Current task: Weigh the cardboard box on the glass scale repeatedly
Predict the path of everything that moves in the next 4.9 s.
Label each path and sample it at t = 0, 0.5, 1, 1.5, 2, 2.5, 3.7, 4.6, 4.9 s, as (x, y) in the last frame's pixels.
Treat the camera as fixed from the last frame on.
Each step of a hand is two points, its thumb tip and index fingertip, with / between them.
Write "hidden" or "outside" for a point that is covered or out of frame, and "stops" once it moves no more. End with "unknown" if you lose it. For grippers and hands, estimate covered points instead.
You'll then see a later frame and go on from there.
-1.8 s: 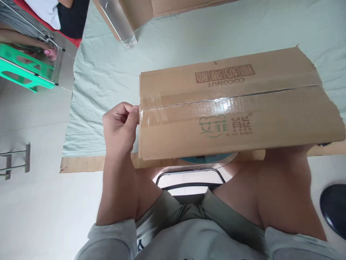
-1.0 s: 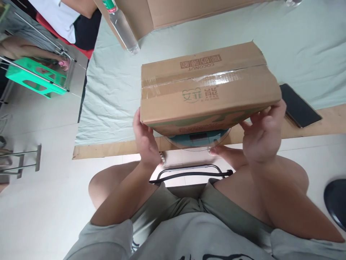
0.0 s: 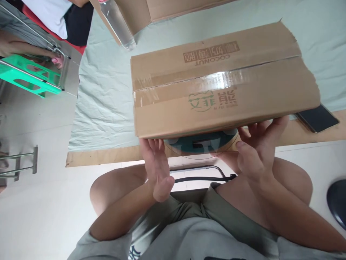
brown and green cardboard box: (221, 87) (200, 19) (195, 26) (197, 33) (198, 41) stops
left hand: (175, 188)/(140, 127) (164, 97)/(132, 49) (167, 77)/(147, 37) (168, 76)/(153, 46) (153, 72)/(149, 80) (126, 118)/(113, 126) (145, 122)/(134, 125) (146, 118)/(135, 121) (144, 111)/(134, 115)
right hand: (231, 146)/(269, 106) (221, 88)/(253, 29) (222, 79)/(241, 26) (224, 81)/(238, 37) (241, 68)/(244, 57) (276, 85)/(284, 96) (255, 86)/(268, 94) (254, 68)/(252, 67) (242, 67)/(244, 63)

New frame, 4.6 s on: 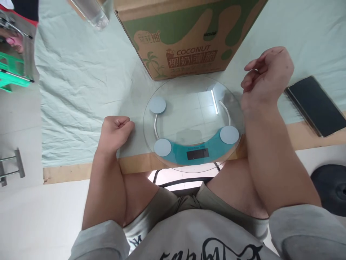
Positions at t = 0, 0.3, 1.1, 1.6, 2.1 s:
brown and green cardboard box: (189, 32) (189, 32) (194, 15) hidden hidden
left hand: (130, 126)/(116, 131) (127, 117)/(113, 125) unknown
right hand: (264, 61)/(264, 61) (248, 59)/(252, 54) (224, 75)/(242, 21) (243, 73)/outside (245, 166)/(283, 114)

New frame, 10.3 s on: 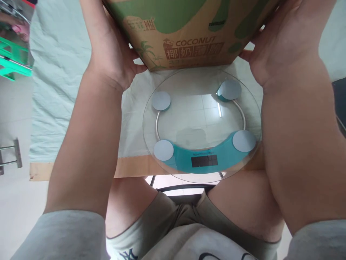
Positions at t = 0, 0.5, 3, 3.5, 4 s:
brown and green cardboard box: (194, 24) (194, 18) (191, 32) (187, 25) (262, 101)

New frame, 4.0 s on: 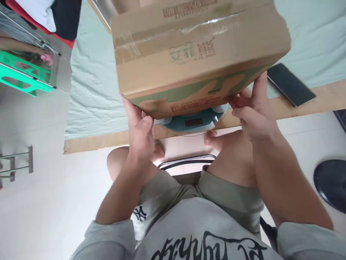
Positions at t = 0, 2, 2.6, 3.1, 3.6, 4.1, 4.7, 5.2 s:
brown and green cardboard box: (197, 58) (197, 59) (197, 59) (194, 60) (191, 35) (183, 21) (177, 33) (179, 19)
left hand: (153, 114)/(144, 86) (130, 66)/(127, 71) (127, 88)/(136, 85) (161, 122)/(151, 98) (160, 115)/(146, 76) (155, 73)/(147, 49) unknown

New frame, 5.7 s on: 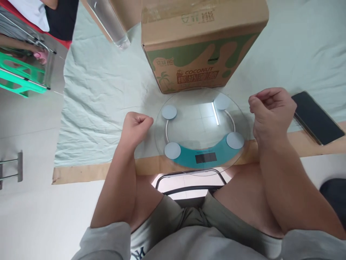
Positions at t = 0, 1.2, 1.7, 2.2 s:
brown and green cardboard box: (201, 43) (201, 43) (199, 37) (203, 9)
right hand: (249, 99)/(257, 98) (246, 92)/(253, 87) (225, 78)/(244, 35) (230, 75)/outside

